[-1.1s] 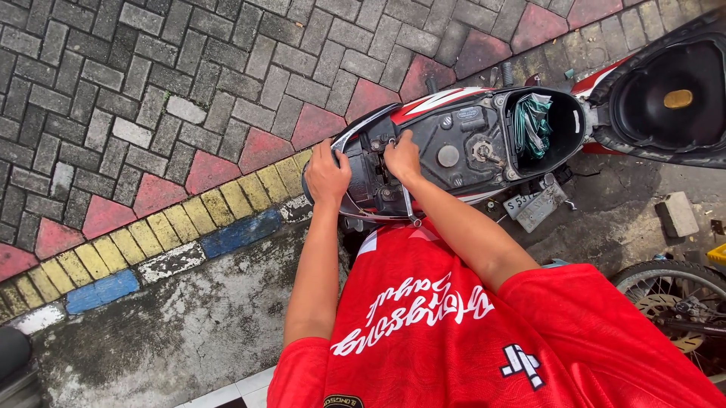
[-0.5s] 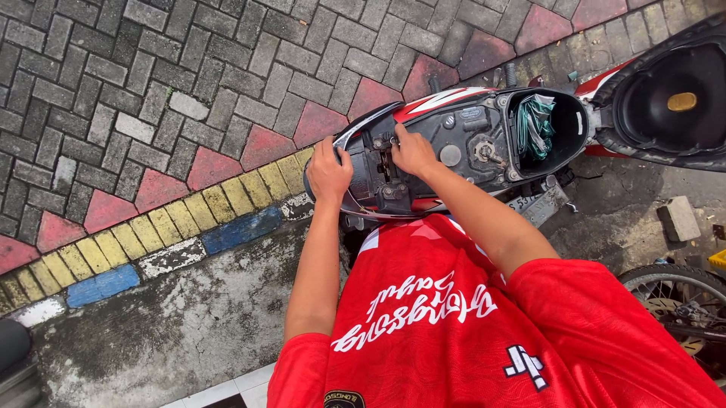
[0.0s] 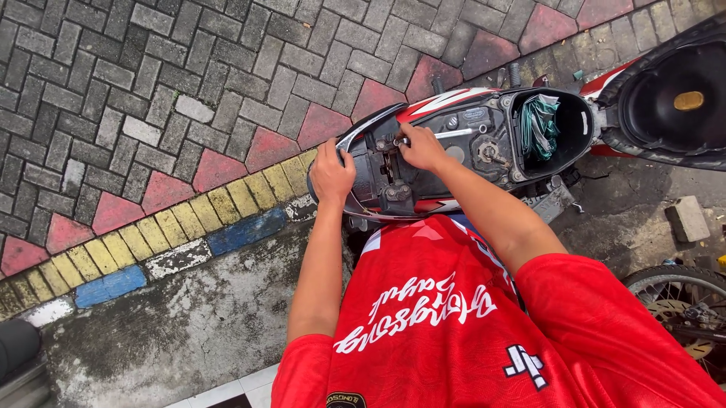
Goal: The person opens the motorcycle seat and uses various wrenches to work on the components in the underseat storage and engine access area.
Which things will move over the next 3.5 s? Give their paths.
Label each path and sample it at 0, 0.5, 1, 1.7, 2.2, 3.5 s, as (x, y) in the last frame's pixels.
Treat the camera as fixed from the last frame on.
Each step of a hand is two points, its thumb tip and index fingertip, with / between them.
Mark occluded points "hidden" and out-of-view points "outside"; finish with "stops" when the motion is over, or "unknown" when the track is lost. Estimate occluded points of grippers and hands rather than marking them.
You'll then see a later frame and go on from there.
silver ratchet socket wrench: (437, 136) (437, 143) (399, 157) (426, 128) (465, 168) (545, 265)
left hand: (341, 152)/(336, 141) (340, 151)/(336, 140) (340, 152)/(335, 140) (341, 150)/(336, 141) (341, 151)/(336, 140) (405, 192)/(405, 188)
right hand: (400, 146)/(401, 138) (399, 142)/(399, 136) (381, 148)/(386, 143) (386, 148)/(383, 143) (432, 152)/(434, 145) (518, 239)/(521, 236)

